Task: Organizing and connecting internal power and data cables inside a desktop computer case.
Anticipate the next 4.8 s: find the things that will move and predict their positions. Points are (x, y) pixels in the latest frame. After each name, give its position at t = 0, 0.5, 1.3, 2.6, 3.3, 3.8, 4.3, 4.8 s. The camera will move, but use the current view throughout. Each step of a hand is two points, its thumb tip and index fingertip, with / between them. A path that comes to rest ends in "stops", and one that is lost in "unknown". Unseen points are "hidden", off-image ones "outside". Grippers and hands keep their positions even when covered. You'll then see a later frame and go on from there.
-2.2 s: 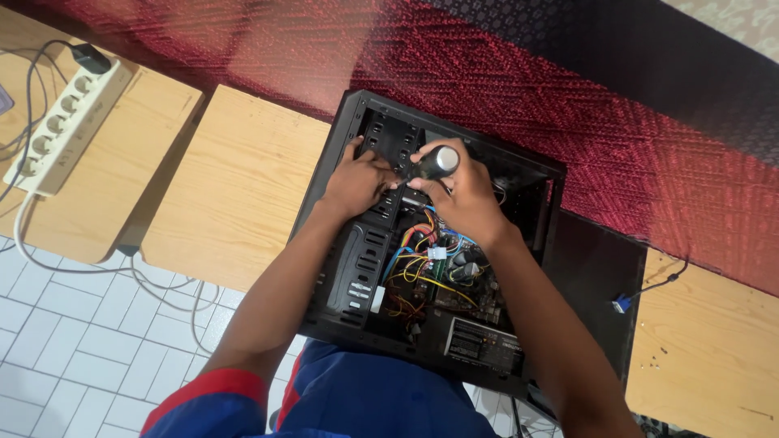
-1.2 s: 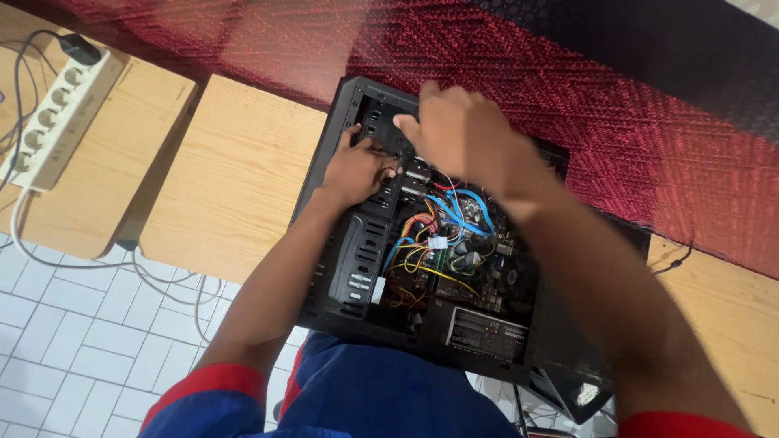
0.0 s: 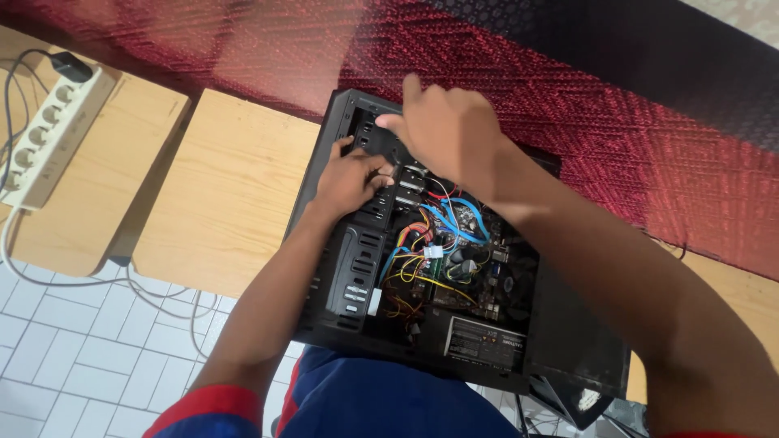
screwdriver with dark green handle: (400, 153) (403, 149) (406, 142) (406, 141) (408, 137) (416, 150) (393, 131) (409, 131)
right hand: (386, 125)/(422, 99) (391, 151)/(392, 107) (413, 136)/(400, 111) (411, 139)/(403, 106) (393, 143)/(396, 97) (416, 125)/(443, 94) (384, 147)/(402, 103) (402, 132)/(422, 115)

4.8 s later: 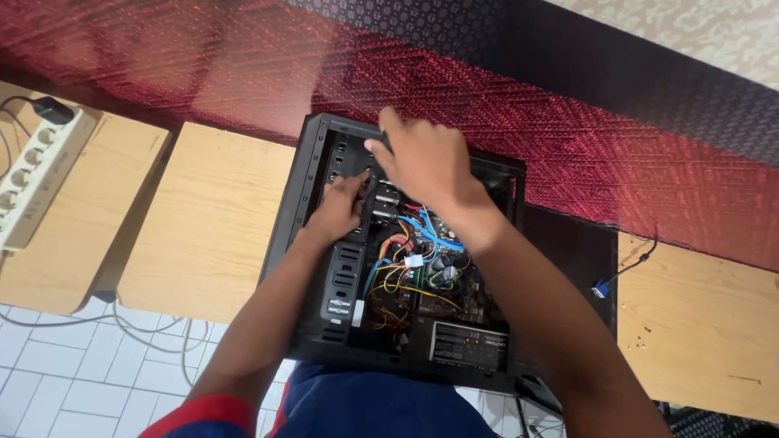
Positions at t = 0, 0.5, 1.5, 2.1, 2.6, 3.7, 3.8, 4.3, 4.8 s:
screwdriver with dark green handle: (381, 147) (399, 166) (426, 322) (572, 290) (589, 275) (369, 163) (366, 162) (359, 163) (357, 158)
left hand: (359, 206)/(369, 178) (361, 204)/(364, 198) (411, 318)/(419, 292) (293, 238)/(295, 220) (282, 240)/(285, 231) (336, 189)/(344, 180) (342, 194)/(347, 185) stops
right hand: (374, 148)/(392, 132) (424, 179)/(420, 141) (435, 337)/(425, 298) (561, 292)/(572, 291) (576, 270)/(588, 278) (357, 174)/(368, 141) (357, 173)/(366, 143) (349, 176)/(358, 145) (349, 171)/(358, 146)

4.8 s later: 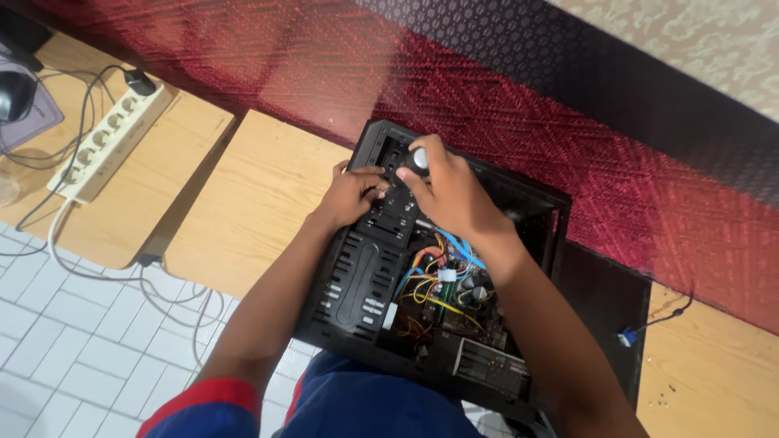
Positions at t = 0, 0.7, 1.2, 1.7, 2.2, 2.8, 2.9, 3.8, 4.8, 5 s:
screwdriver with dark green handle: (413, 164) (394, 169) (382, 162) (396, 156) (394, 155) (394, 160) (392, 164) (380, 132) (387, 141) (387, 157)
left hand: (383, 195)/(387, 191) (382, 188)/(386, 188) (383, 189)/(379, 184) (382, 188)/(382, 184) (380, 186)/(382, 183) (382, 190)/(385, 181) (382, 189)/(384, 182) (379, 185)/(374, 176) stops
right hand: (404, 175)/(416, 152) (395, 146)/(415, 140) (398, 173)/(389, 136) (408, 165)/(406, 119) (418, 159)/(402, 125) (401, 162)/(409, 129) (391, 147)/(404, 119) (375, 142)/(411, 113) (382, 154)/(404, 123) (390, 147)/(401, 119)

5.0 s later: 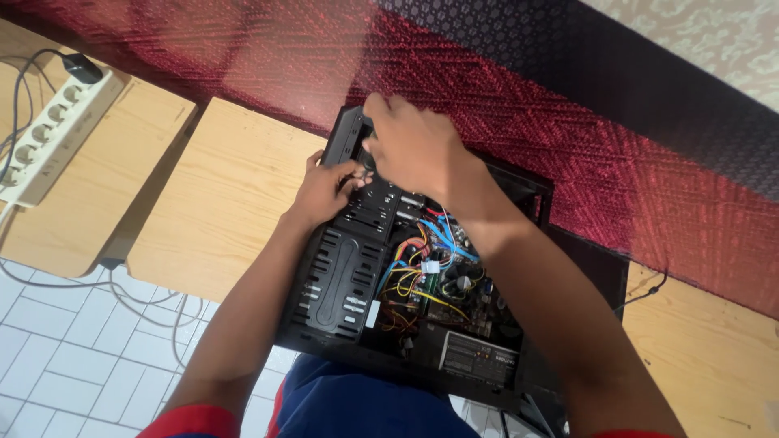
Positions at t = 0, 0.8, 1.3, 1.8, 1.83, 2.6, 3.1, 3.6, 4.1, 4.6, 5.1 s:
screwdriver with dark green handle: (366, 153) (371, 161) (385, 172) (403, 200) (404, 200) (541, 380) (471, 398) (492, 403) (540, 335) (567, 368) (457, 292)
left hand: (359, 184)/(359, 176) (361, 187)/(356, 182) (345, 205)/(351, 182) (338, 199)/(351, 186) (339, 200)/(351, 187) (392, 385)/(397, 379) (451, 392)/(451, 374) (450, 395)/(444, 323) (393, 341)/(391, 312) (393, 324)/(388, 293) (401, 349)/(412, 327)
right hand: (369, 143)/(379, 112) (370, 149)/(394, 116) (409, 167)/(394, 149) (438, 203)/(417, 197) (443, 205)/(419, 200) (596, 363)/(596, 347) (460, 409)/(456, 386) (488, 409)/(485, 387) (537, 340)/(543, 335) (556, 342)/(556, 326) (386, 358)/(381, 340)

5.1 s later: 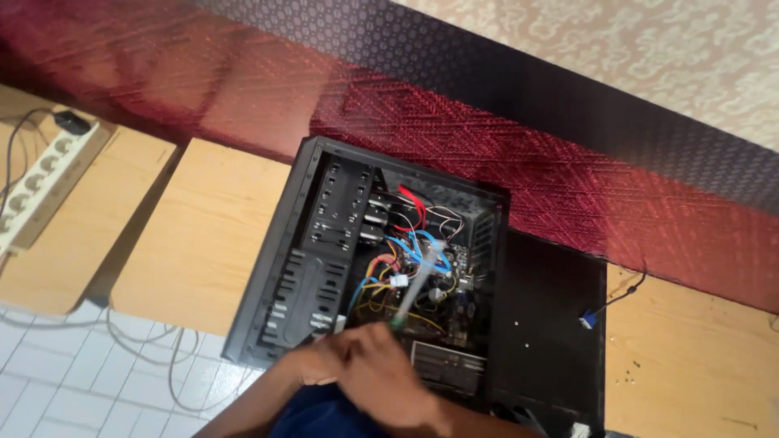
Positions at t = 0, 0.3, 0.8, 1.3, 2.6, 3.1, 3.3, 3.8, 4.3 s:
screwdriver with dark green handle: (410, 299) (321, 247) (224, 200) (231, 203) (386, 203) (384, 200) (382, 197) (282, 230) (256, 244)
blue SATA data cable: (420, 252) (420, 252) (426, 241) (424, 249) (422, 243) (427, 235) (446, 242) (428, 241) (429, 236)
left hand: (363, 358)/(377, 337) (333, 304)/(338, 293) (274, 217)/(277, 236) (280, 218)/(286, 240) (382, 229)/(352, 209) (365, 227)/(350, 209) (370, 223)/(351, 208) (325, 230)/(327, 235) (309, 241)/(312, 257)
right hand: (341, 366)/(337, 349) (335, 332)/(312, 306) (385, 245)/(383, 233) (378, 243)/(381, 237) (383, 246)/(380, 238) (386, 235)/(382, 226) (400, 242)/(393, 231) (384, 231)/(385, 225) (393, 248)/(382, 243)

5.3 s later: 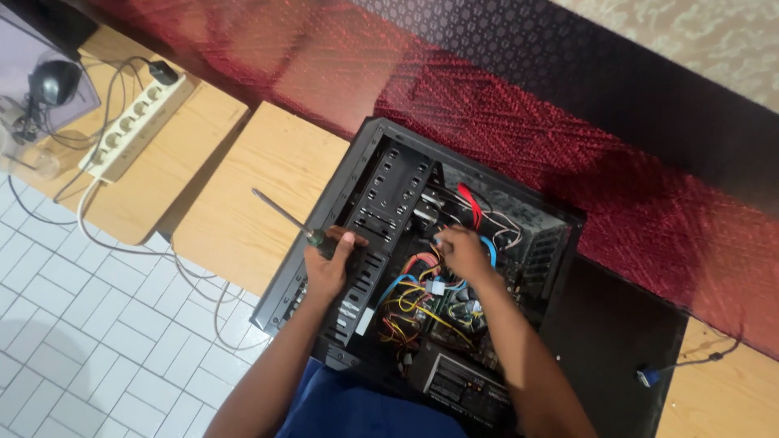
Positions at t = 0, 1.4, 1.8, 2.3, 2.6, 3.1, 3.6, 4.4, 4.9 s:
screwdriver with dark green handle: (301, 226) (572, 341) hidden hidden hidden hidden hidden hidden (521, 359)
silver hard drive: (419, 230) (419, 230) (419, 230) (419, 230) (407, 231) (417, 232) (425, 232) (651, 336) (599, 330)
blue SATA data cable: (488, 249) (469, 258) stops
multicolored power cable bundle: (420, 262) (408, 266) (398, 272) (403, 269) (390, 272) (392, 271) hidden hidden (426, 271)
left hand: (350, 234)/(354, 250) (450, 282)/(444, 251) (442, 279)/(429, 253) (445, 278)/(433, 251) (441, 272)/(431, 263) (432, 278)/(420, 252) (431, 276)/(417, 250) (436, 275)/(424, 243) (384, 262)/(395, 249)
right hand: (443, 249)/(436, 242) (571, 355)/(577, 356) (538, 344)/(538, 343) (499, 266)/(497, 256) (397, 248)/(404, 224) (420, 241)/(428, 226) (448, 255)/(454, 239) (654, 375)/(658, 350) (595, 350)/(617, 364)

